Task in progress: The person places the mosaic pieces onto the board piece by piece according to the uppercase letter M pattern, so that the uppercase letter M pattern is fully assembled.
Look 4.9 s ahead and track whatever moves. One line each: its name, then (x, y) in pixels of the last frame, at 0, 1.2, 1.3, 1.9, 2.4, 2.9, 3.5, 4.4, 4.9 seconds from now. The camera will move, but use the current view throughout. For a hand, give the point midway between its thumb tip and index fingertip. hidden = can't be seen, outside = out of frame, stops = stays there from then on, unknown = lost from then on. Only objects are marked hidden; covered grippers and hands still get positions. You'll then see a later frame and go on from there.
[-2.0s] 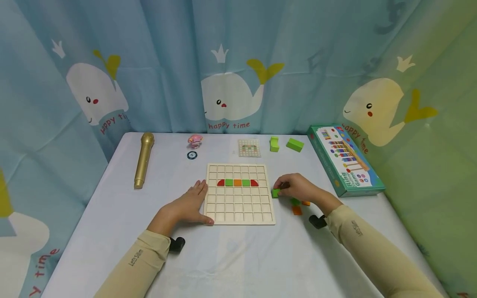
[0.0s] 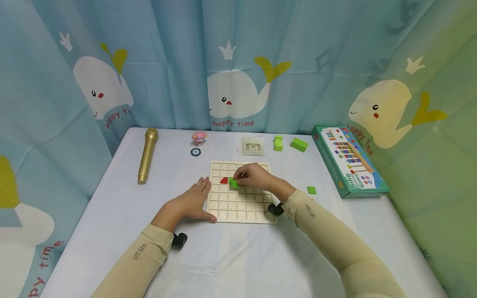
green square mosaic tile: (234, 184) (223, 188) stops
right hand: (245, 182) (233, 186) (233, 186) (237, 186) (255, 186) (274, 188) (299, 196) (309, 212) (310, 212)

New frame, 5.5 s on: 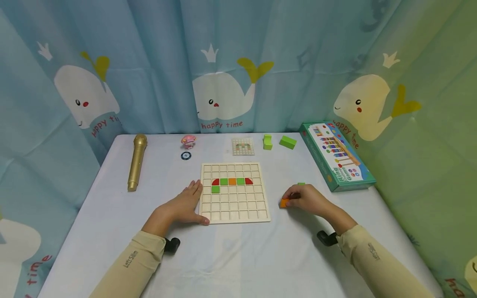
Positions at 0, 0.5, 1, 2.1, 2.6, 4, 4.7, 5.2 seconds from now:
orange square mosaic tile: (284, 203) (274, 198) (257, 193) (230, 192) (222, 193) (215, 198) stops
right hand: (295, 202) (284, 197) (267, 192) (240, 190) (231, 191) (224, 197) (244, 191) (260, 188)

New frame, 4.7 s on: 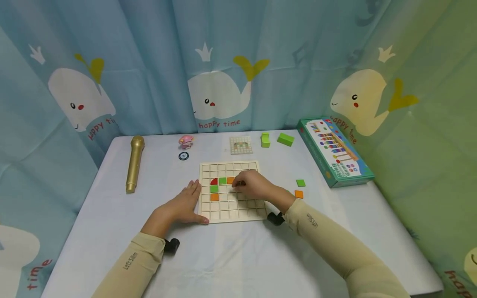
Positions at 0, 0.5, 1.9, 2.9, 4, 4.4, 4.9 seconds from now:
green square mosaic tile: (287, 195) (287, 195) (287, 195) (287, 194) (256, 187) (246, 186) (237, 185)
right hand: (243, 189) (259, 186) (291, 192) (296, 194) (266, 183) (255, 182) (245, 182)

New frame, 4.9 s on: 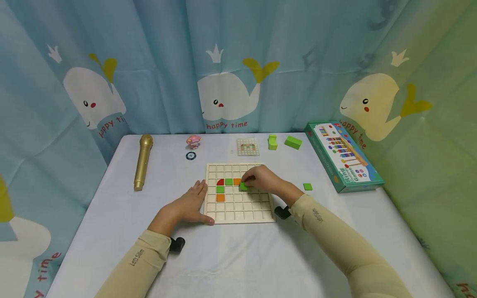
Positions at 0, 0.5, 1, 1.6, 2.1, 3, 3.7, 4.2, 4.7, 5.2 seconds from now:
green square mosaic tile: (307, 186) (307, 186) (307, 186) (307, 186) (307, 186) hidden (308, 185) (308, 187) (303, 185) (293, 183)
right hand: (252, 184) (246, 186) (245, 188) (253, 186) (271, 183) (307, 183) (317, 186) (318, 187) (314, 185) (304, 182)

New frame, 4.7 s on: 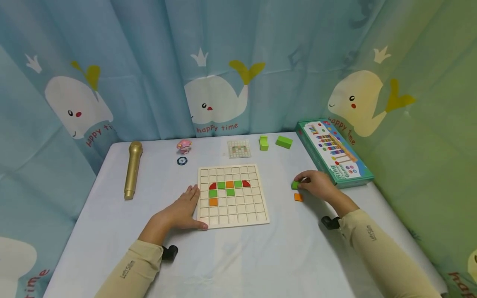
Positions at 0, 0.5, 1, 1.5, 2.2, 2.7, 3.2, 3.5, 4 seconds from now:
green square mosaic tile: (295, 185) (285, 183) (274, 184) (261, 186) (250, 189) stops
right hand: (306, 183) (296, 181) (284, 181) (272, 183) (260, 186) (257, 188) (257, 189) (261, 189) (276, 187)

